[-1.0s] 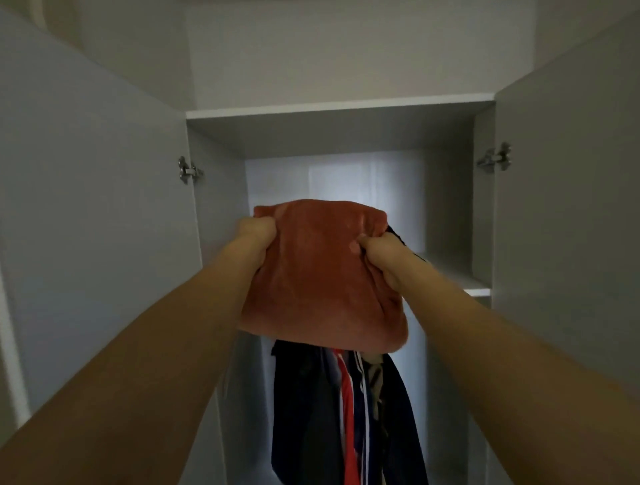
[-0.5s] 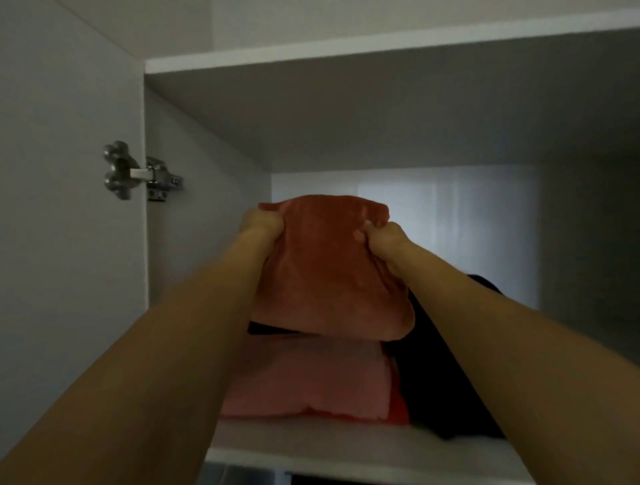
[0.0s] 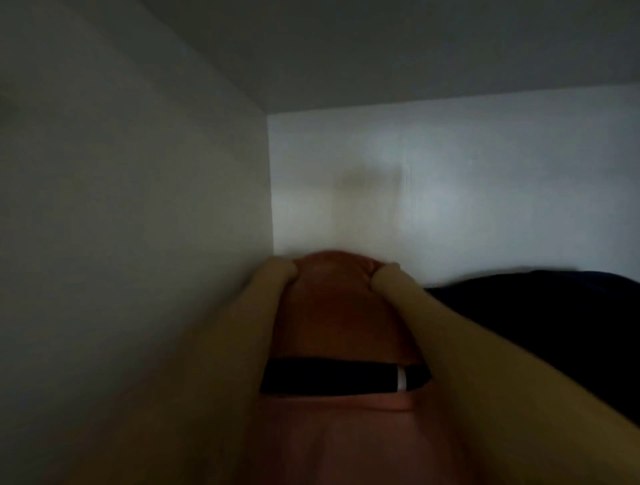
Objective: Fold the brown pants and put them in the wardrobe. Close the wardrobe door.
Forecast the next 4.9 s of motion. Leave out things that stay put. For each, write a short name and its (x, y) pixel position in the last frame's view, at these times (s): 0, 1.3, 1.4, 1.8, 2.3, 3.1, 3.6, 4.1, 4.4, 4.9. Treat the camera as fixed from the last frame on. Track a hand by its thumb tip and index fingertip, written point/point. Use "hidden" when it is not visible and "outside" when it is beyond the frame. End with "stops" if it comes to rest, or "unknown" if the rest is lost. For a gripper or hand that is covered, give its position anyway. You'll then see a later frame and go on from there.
folded brown pants: (335, 305) (336, 323) (336, 323) (336, 323) (336, 323) hidden hidden hidden hidden hidden

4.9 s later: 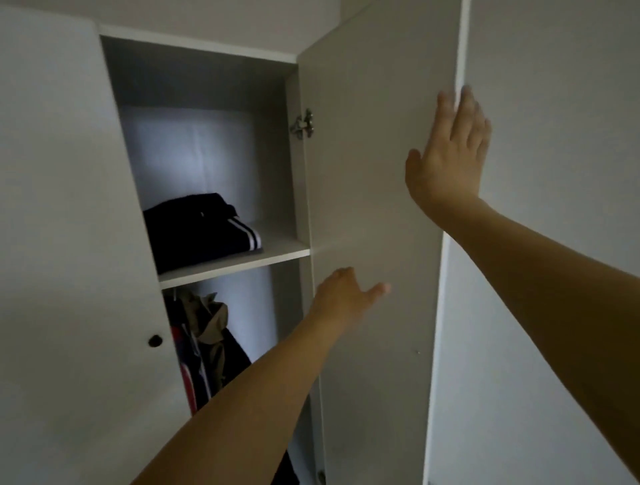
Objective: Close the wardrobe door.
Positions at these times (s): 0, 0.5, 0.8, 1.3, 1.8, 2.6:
white wardrobe door with black knob: (378, 260) (361, 258) (315, 280) (263, 270) (255, 255) (250, 259)
left hand: (386, 282)/(350, 268) (426, 286)/(394, 294) (327, 307)/(311, 288) (190, 290)/(170, 246) (174, 274)/(152, 232) (166, 272)/(150, 233)
right hand: (424, 151)/(450, 94) (419, 154)/(420, 179) (323, 197)/(312, 171) (214, 271)/(211, 216) (199, 262)/(198, 216) (195, 263)/(200, 222)

